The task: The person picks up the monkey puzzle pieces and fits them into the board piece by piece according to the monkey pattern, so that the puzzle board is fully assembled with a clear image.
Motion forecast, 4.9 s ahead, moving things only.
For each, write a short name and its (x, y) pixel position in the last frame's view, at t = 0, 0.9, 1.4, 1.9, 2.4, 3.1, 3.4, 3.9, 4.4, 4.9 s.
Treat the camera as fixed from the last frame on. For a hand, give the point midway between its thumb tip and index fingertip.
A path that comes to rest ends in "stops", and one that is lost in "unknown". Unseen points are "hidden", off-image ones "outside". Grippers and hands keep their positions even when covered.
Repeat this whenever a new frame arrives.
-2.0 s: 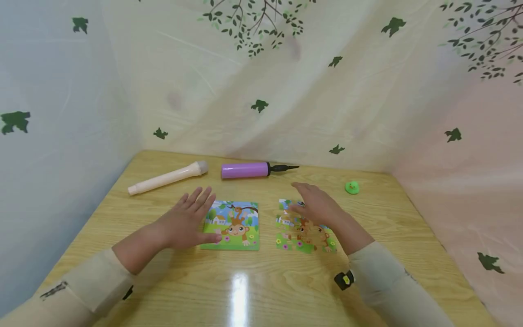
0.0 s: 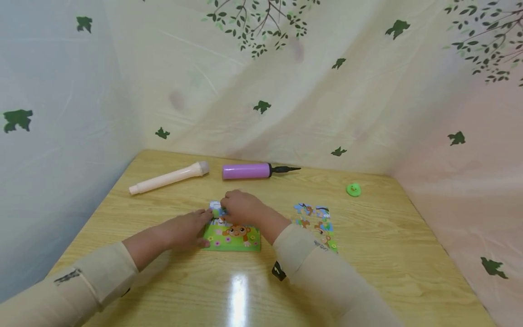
puzzle piece with branch and monkey tail: (304, 210) (304, 210) (304, 210) (304, 210) (302, 208) (263, 198) (239, 209) (233, 210) stops
right hand: (226, 214) (221, 213) (244, 200) (300, 200) (306, 210) (264, 201) (241, 210) (234, 213) (234, 213) (282, 195)

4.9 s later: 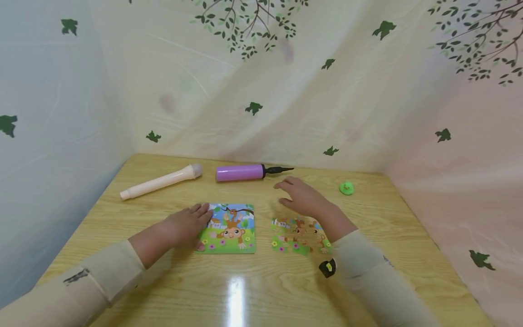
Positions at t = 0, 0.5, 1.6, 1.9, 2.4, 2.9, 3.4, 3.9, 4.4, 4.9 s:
puzzle piece with sky and dark branch: (316, 211) (316, 210) (262, 203) (245, 210) (241, 211) (240, 211) (245, 211) stops
puzzle piece with white fence: (280, 223) (280, 223) (280, 223) (280, 223) (280, 223) (280, 223) (280, 223) (278, 222) (260, 217) (212, 226)
right hand: (276, 195) (312, 210) (259, 205) (244, 211) (239, 214) (238, 215) (268, 213) (286, 228) (265, 219) (224, 230)

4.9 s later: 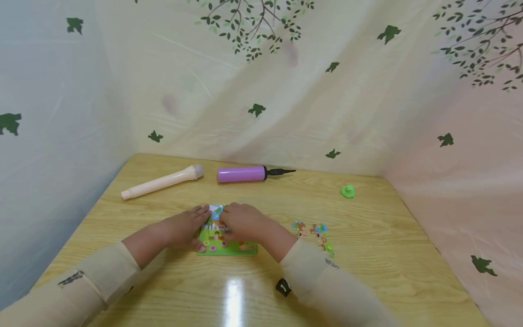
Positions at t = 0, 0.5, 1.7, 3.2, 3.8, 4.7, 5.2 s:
puzzle piece with monkey forehead: (299, 227) (299, 227) hidden (287, 216) (230, 223) stops
right hand: (226, 231) (221, 228) (248, 214) (287, 219) (235, 227) (235, 232) (235, 233)

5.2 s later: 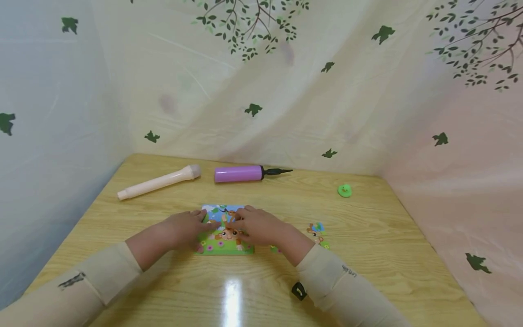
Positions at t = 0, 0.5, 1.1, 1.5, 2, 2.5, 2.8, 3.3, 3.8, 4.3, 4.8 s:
puzzle piece with monkey eye and bush: (315, 230) (315, 230) (315, 230) (318, 228) (304, 224) (256, 226) (243, 225) stops
right hand: (232, 233) (248, 220) (307, 220) (312, 228) (303, 218) (256, 217) (242, 220) (236, 227) (237, 228) (237, 230) (255, 226)

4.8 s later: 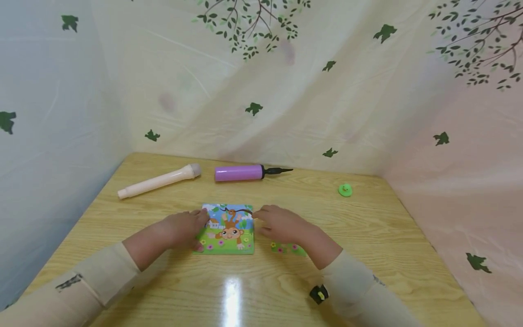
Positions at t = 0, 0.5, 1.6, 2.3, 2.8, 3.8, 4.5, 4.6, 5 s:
puzzle piece with grass and flowers: (278, 247) (277, 243) (211, 240) (208, 242) stops
puzzle piece with monkey chin and grass: (297, 250) (297, 250) (297, 250) (297, 250) (297, 250) (297, 250) (293, 246) (293, 245) (275, 242)
right hand: (255, 225) (283, 248) (225, 242) (217, 242) (216, 244) (279, 227) (294, 249) (294, 249) (276, 243)

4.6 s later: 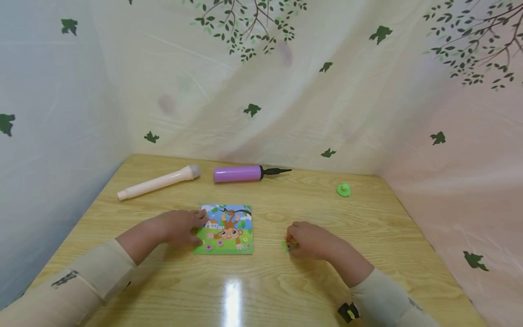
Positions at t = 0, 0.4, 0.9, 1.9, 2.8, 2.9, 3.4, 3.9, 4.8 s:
puzzle piece with monkey chin and grass: (291, 244) (273, 242) (234, 240) (225, 242) stops
puzzle piece with monkey ear and paw: (321, 245) (321, 245) (321, 245) (321, 245) (321, 245) (321, 245) (320, 244) (320, 243) (262, 236)
right hand: (292, 249) (275, 243) (238, 240) (222, 242) (239, 257) (244, 254) (296, 233) (316, 249) (261, 239)

